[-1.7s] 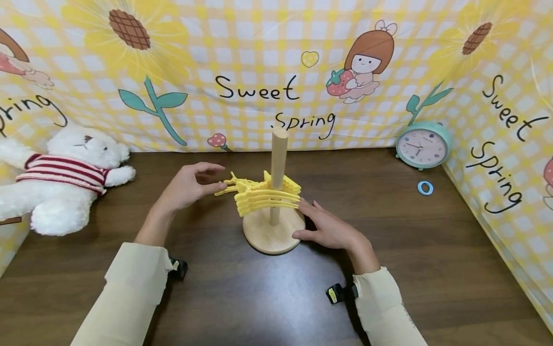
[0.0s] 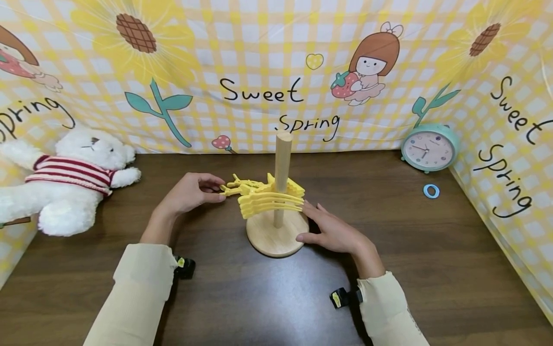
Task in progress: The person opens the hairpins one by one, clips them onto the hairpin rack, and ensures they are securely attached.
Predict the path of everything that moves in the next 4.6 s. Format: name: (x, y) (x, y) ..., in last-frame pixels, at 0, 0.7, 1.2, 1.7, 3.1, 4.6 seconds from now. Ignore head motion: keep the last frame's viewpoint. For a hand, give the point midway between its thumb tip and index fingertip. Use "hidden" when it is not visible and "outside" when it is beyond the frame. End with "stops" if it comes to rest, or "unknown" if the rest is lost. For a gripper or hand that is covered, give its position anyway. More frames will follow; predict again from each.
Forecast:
yellow hairpin: (245, 189) (244, 178) (245, 169) (234, 161) (269, 185) (270, 190)
left hand: (218, 190) (216, 177) (215, 174) (200, 168) (239, 190) (222, 172)

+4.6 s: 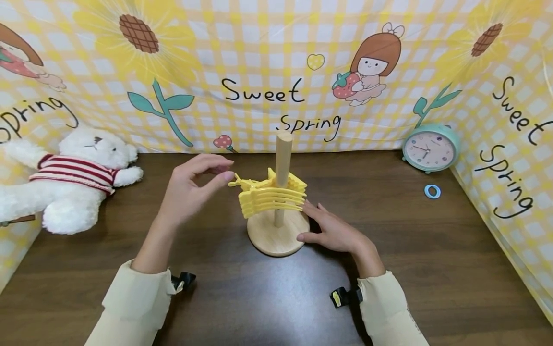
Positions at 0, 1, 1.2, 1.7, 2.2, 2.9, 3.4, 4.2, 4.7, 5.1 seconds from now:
yellow hairpin: (251, 184) (251, 184) (251, 184) (251, 184) (252, 181) (252, 175) (250, 172) (244, 157) (239, 156) (250, 167)
left hand: (224, 172) (223, 165) (225, 169) (230, 174) (231, 178) (228, 171) (225, 169) (218, 160) (209, 167) (218, 175)

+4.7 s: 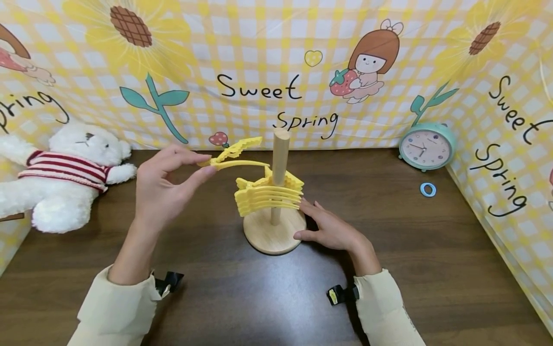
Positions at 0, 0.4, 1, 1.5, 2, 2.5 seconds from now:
yellow hairpin: (235, 155) (247, 166) (269, 177) (271, 180) stops
left hand: (204, 166) (214, 173) (238, 182) (241, 183) stops

